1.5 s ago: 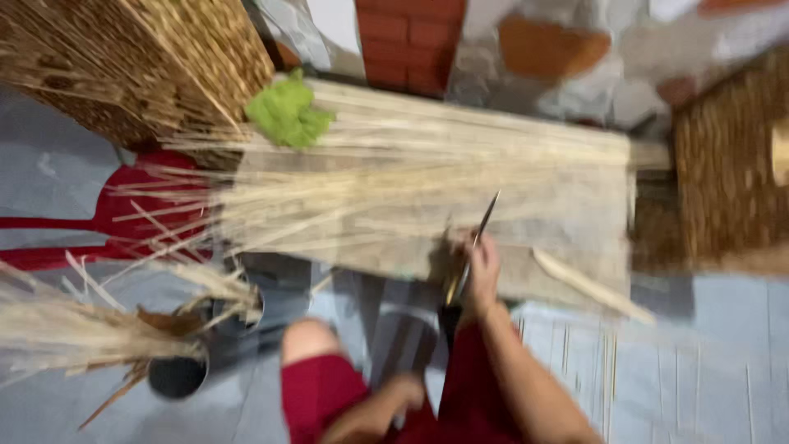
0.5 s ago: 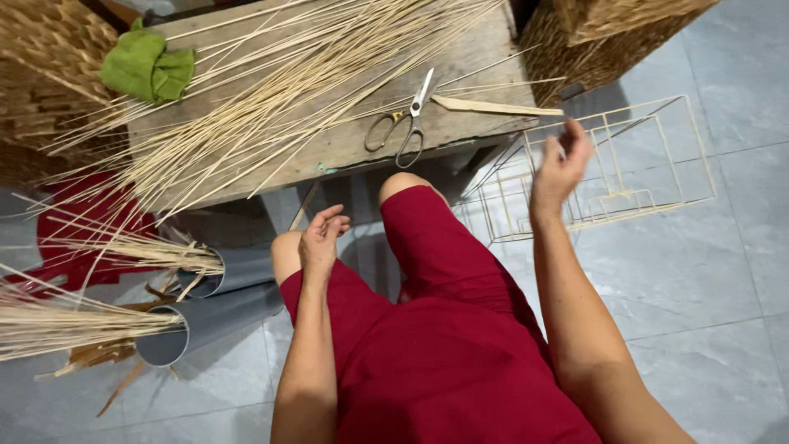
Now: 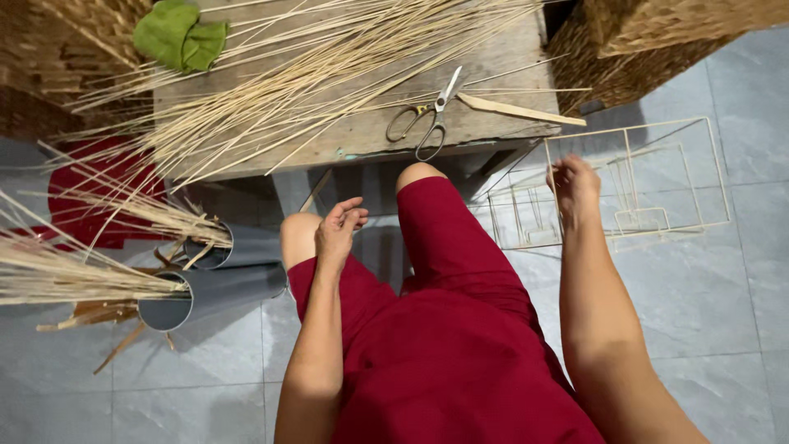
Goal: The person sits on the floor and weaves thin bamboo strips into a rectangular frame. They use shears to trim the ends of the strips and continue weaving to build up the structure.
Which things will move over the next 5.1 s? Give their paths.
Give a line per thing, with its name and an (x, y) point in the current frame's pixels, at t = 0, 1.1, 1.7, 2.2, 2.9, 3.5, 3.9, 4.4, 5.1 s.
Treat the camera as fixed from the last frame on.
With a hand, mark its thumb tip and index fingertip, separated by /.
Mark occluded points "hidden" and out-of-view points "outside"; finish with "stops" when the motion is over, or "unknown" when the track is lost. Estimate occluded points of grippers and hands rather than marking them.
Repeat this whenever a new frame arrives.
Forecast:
rectangular bamboo frame with inner dividers: (635, 185) (597, 223) (631, 252) (772, 297) (442, 75) (394, 162) (355, 139) (328, 156) (308, 170)
open bamboo box frame: (530, 210) (552, 244) (567, 234) (582, 235) (547, 191) stops
gray tube holder with bamboo strips: (210, 277) (210, 277) (210, 277) (210, 277) (210, 277) (207, 289) (213, 291) (185, 332) (127, 368)
left hand: (357, 211)/(359, 199) (514, 258)/(525, 230) (505, 243)/(508, 228) (513, 244)/(521, 220) (185, 214)/(215, 167) (175, 325)/(201, 318) (205, 313)/(215, 299) (189, 356)/(195, 343) (159, 346)/(188, 328)
right hand: (570, 150)/(569, 150) (682, 249)/(682, 237) (695, 282)/(684, 269) (778, 273)/(770, 255) (652, 150)/(645, 133) (553, 135)/(541, 124) (519, 132)/(506, 127) (473, 139)/(468, 133) (442, 142)/(432, 128)

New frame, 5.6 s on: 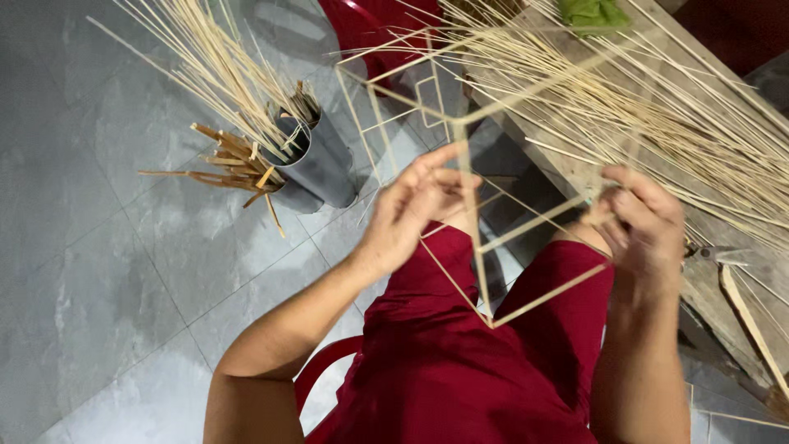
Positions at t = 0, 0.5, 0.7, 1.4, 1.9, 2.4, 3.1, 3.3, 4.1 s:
rectangular bamboo frame with inner dividers: (487, 173) (420, 78) (385, 61) (393, 110) (397, 119) stops
large bundle of thin bamboo strips: (629, 130) (629, 130) (629, 130) (629, 130) (629, 130) (629, 130) (600, 125) (595, 131) (596, 174)
left hand: (438, 178)/(454, 146) (336, 72)/(347, 48) (305, 71)/(310, 46) (349, 134)/(350, 133) (376, 246)/(373, 259) (384, 238)/(380, 251) (485, 179)/(494, 171) (509, 194)/(518, 190) (565, 184)/(558, 162)
right hand: (620, 196)/(607, 176) (503, 102)/(492, 77) (488, 131)/(486, 103) (524, 209)/(517, 200) (536, 191)/(530, 183) (522, 176)/(515, 171) (588, 149)/(598, 122) (595, 151)/(606, 114) (597, 186)/(612, 169)

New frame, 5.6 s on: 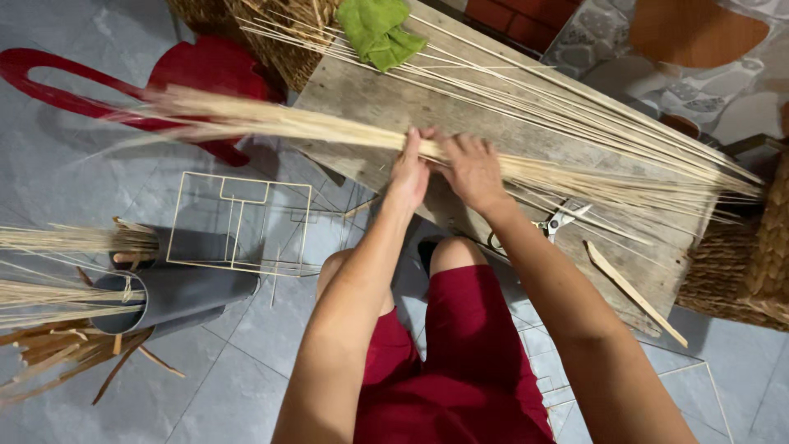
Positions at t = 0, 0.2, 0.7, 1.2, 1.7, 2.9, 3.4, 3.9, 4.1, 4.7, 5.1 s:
large bundle of thin bamboo strips: (425, 148) (397, 109) (341, 15) (371, 34) (549, 153) (510, 232) stops
flat bamboo strip: hidden hidden hidden hidden hidden (468, 197) (450, 182) (307, 157) (251, 129) (343, 157) (415, 155)
left hand: (410, 130)/(428, 132) (378, 87)/(397, 98) outside outside (530, 95)/(562, 105) (469, 207)/(470, 200) (460, 190)/(468, 185) (344, 167)/(353, 150) (339, 151)/(332, 120) (410, 189)/(415, 176) (461, 208)/(457, 189)
right hand: (443, 170)/(446, 140) (487, 183)/(492, 157) (552, 207)/(559, 197) (574, 193)/(587, 166) (773, 248)/(747, 234) (572, 226)/(563, 222) (496, 216)/(499, 206) (547, 205)/(545, 198) (538, 198)/(533, 191) (463, 238)/(459, 241) (464, 242)/(458, 249)

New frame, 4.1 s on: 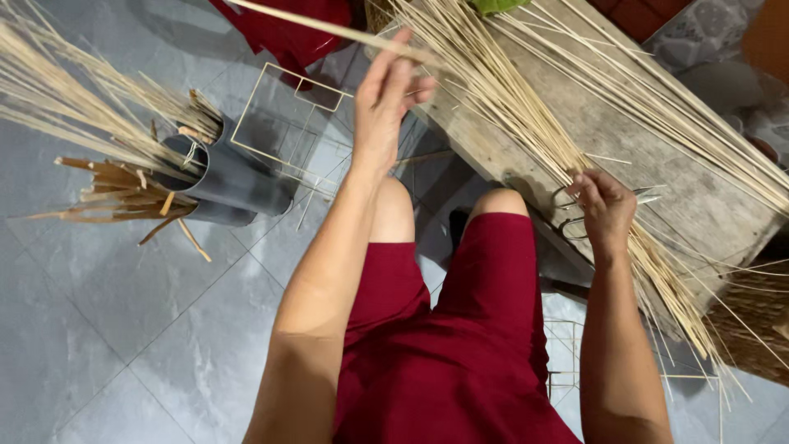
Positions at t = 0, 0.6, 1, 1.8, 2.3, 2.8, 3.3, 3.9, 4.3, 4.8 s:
flat bamboo strip: (333, 30) (401, 96) (469, 110) (390, 85) (400, 69) (452, 94) (460, 102) (454, 105) (426, 86) (404, 78)
very thin bamboo strip: hidden hidden hidden hidden (584, 53) (565, 53) (517, 79) (520, 75) hidden hidden
left hand: (408, 71)/(408, 43) (457, 142)/(464, 132) (501, 173)/(501, 156) (434, 145)/(444, 140) (426, 133)/(443, 133) (463, 142)/(485, 130) (473, 161)/(489, 160) (475, 169)/(485, 171) (438, 144)/(458, 150) (431, 140)/(449, 144)
right hand: (580, 177)/(577, 170) (496, 202)/(491, 206) (497, 204)/(490, 211) (549, 124)/(552, 117) (596, 58)/(589, 63) outside (520, 73)/(511, 77) (518, 88)/(509, 89) (649, 86)/(650, 88) (527, 126)/(530, 119)

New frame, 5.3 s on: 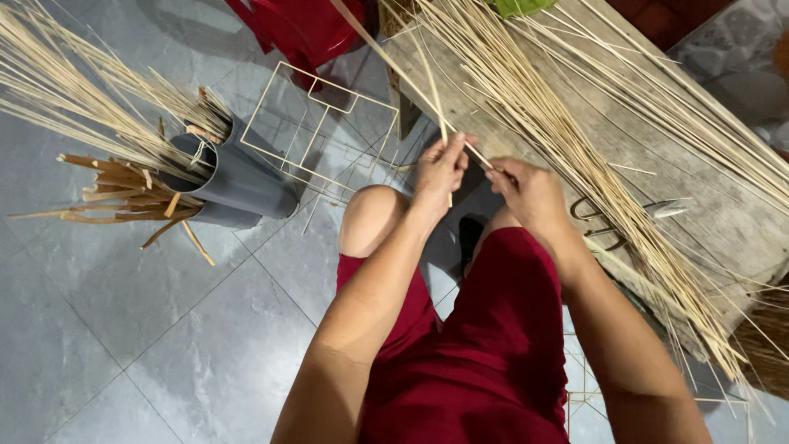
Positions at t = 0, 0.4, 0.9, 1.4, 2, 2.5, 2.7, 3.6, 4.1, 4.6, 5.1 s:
flat bamboo strip: (435, 96) (377, 93) (468, 159) (473, 175) (479, 186) (450, 143) (400, 127) (418, 117) (462, 144) (447, 145) (461, 153)
flat bamboo strip: (475, 150) (448, 155) (518, 178) (495, 175) (497, 181) (468, 136) (412, 121) (428, 107) (478, 138) (458, 140) (471, 151)
thin bamboo strip: hidden hidden hidden hidden hidden hidden hidden (592, 112) (480, 220) (495, 201) (487, 160)
left hand: (457, 135)/(468, 142) (405, 121)/(422, 121) (480, 199)/(503, 198) (486, 224)/(507, 228) (490, 222)/(511, 226) (461, 204)/(471, 209) (434, 193)/(449, 196) (446, 188)/(462, 192) (473, 197)/(491, 193) (462, 165)/(479, 162) (469, 179)/(485, 169)
right hand: (495, 178)/(494, 167) (582, 270)/(577, 265) (520, 137)/(511, 141) (507, 105)/(500, 116) (498, 173)/(492, 171) (489, 165)/(480, 164) (562, 141)/(557, 136) (590, 99)/(585, 99) (502, 122)/(497, 119) (498, 223)/(493, 224) (486, 157)/(485, 160)

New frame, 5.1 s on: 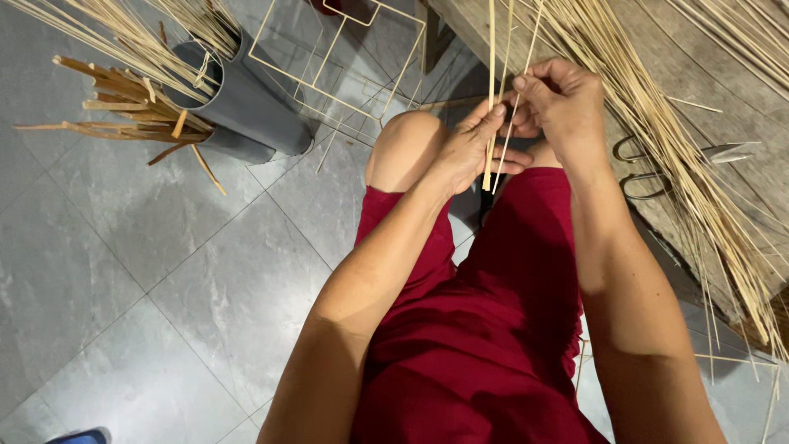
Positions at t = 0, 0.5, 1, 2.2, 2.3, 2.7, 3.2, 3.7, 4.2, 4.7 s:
flat bamboo strip: (492, 76) (455, 47) (432, 26) (521, 88) (514, 89) (512, 95) (472, 79) (475, 85) (483, 86) (396, 41)
flat bamboo strip: (504, 74) (462, 44) (439, 23) (533, 78) (522, 89) (526, 89) (479, 76) (482, 82) (490, 84) (401, 42)
thin bamboo strip: (521, 84) (467, 44) (443, 23) (536, 78) (524, 89) (529, 89) (480, 76) (484, 82) (492, 84) (405, 43)
thin bamboo strip: hidden hidden hidden (569, 32) (568, 35) (532, 101) (501, 96) (504, 91) (510, 95) (436, 40)
left hand: (499, 106)/(518, 97) (466, 100)/(486, 102) (453, 87)/(473, 93) (519, 132)/(543, 132) (513, 125)/(531, 129) (513, 135)/(533, 144) (486, 97)/(508, 97) (485, 105)/(508, 105) (489, 106)/(512, 106) (426, 86)/(443, 94)
right hand: (521, 77)/(520, 81) (589, 69)/(583, 61) (642, 92)/(646, 88) outside (582, 1)/outside outside (502, 151)/(501, 156) (488, 150)/(486, 149) (484, 156)/(482, 157) (566, 114)/(560, 112)

